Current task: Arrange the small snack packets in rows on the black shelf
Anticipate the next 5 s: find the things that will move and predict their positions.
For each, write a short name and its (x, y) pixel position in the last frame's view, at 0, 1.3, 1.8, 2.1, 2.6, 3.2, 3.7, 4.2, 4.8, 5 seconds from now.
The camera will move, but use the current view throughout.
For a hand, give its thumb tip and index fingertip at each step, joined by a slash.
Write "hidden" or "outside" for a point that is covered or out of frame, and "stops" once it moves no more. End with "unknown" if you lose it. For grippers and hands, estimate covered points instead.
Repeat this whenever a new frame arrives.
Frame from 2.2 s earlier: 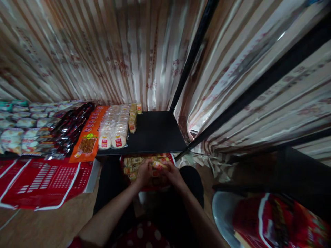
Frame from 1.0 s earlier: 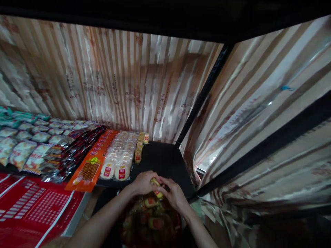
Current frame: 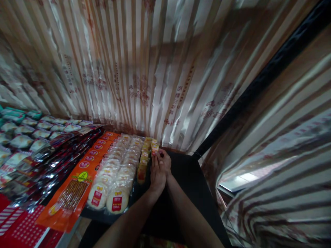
small yellow snack packet: hidden hidden hidden hidden outside (164, 208) (159, 165) (154, 155) stops
left hand: (161, 162)/(157, 156) outside unknown
right hand: (157, 152)/(156, 151) outside outside/(162, 238) outside/(157, 240) outside/(168, 247) (164, 221)/(162, 210) (159, 172)/(158, 170) (156, 162)/(156, 156) (155, 161)/(155, 153) (155, 162)/(156, 153)

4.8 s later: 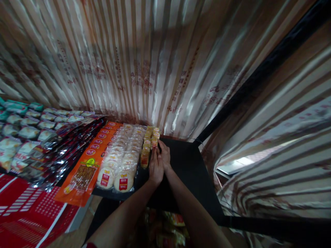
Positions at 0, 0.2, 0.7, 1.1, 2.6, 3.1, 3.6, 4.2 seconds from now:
left hand: (159, 156)/(157, 148) (159, 157)/(157, 149) (161, 158)/(158, 150) (172, 186)/(174, 173) outside/(173, 241) (178, 221)/(175, 211) (169, 234)/(171, 228) (167, 236)/(168, 233)
right hand: (158, 148)/(158, 141) (158, 148)/(158, 140) (160, 149)/(160, 141) (172, 172)/(170, 163) (186, 231)/(182, 225) unknown

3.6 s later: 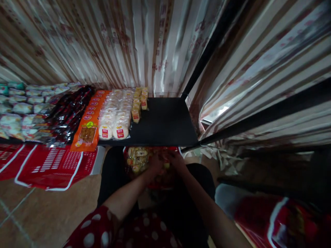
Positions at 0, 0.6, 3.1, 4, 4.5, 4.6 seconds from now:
small yellow snack packet: hidden (160, 151) (142, 103) stops
left hand: (162, 160)/(162, 157) (156, 155)/(156, 153) (150, 112)/(149, 107) (159, 161)/(161, 157) unknown
right hand: (167, 155)/(165, 153) (161, 157)/(161, 151) (148, 111)/(147, 105) (167, 158)/(166, 154) (165, 154)/(165, 153) (165, 153)/(163, 154)

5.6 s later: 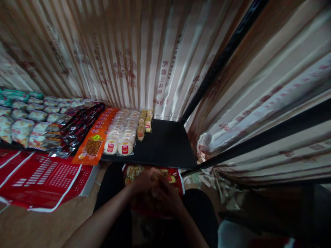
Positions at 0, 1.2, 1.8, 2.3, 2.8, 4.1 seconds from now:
small yellow snack packet: (155, 178) (151, 131) (148, 129) stops
left hand: (156, 183)/(159, 175) (152, 145)/(153, 139) (151, 141)/(150, 134) (150, 139)/(149, 132) (153, 170)/(158, 170) (155, 172)/(154, 167)
right hand: (158, 189)/(156, 178) (152, 135)/(153, 132) (149, 132)/(151, 128) (149, 132)/(150, 128) (161, 157)/(158, 153) (163, 179)/(162, 167)

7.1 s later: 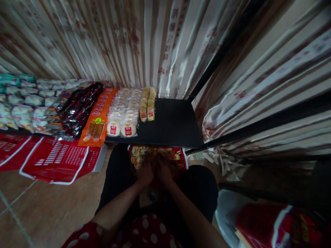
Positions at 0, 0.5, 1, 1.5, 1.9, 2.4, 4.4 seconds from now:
small yellow snack packet: hidden hidden (152, 152) (148, 124) (144, 120) stops
left hand: (152, 166)/(152, 160) (154, 163)/(153, 158) (149, 148)/(151, 147) (146, 135)/(145, 127) (146, 130)/(144, 123) (147, 129)/(146, 122) unknown
right hand: (161, 165)/(157, 158) (161, 165)/(157, 158) (152, 158)/(154, 149) (147, 127)/(151, 123) (146, 124)/(148, 122) (147, 126)/(146, 120) (157, 157)/(157, 154)

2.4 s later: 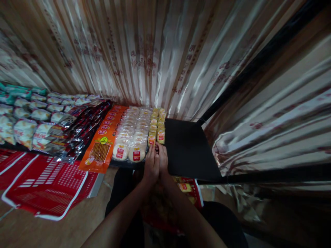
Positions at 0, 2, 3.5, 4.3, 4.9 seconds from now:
small yellow snack packet: hidden hidden (165, 148) (160, 140) (158, 141)
right hand: (155, 151)/(155, 143) (164, 187)/(164, 183) (166, 154)/(167, 149) (164, 148)/(164, 141) (171, 164)/(169, 157)

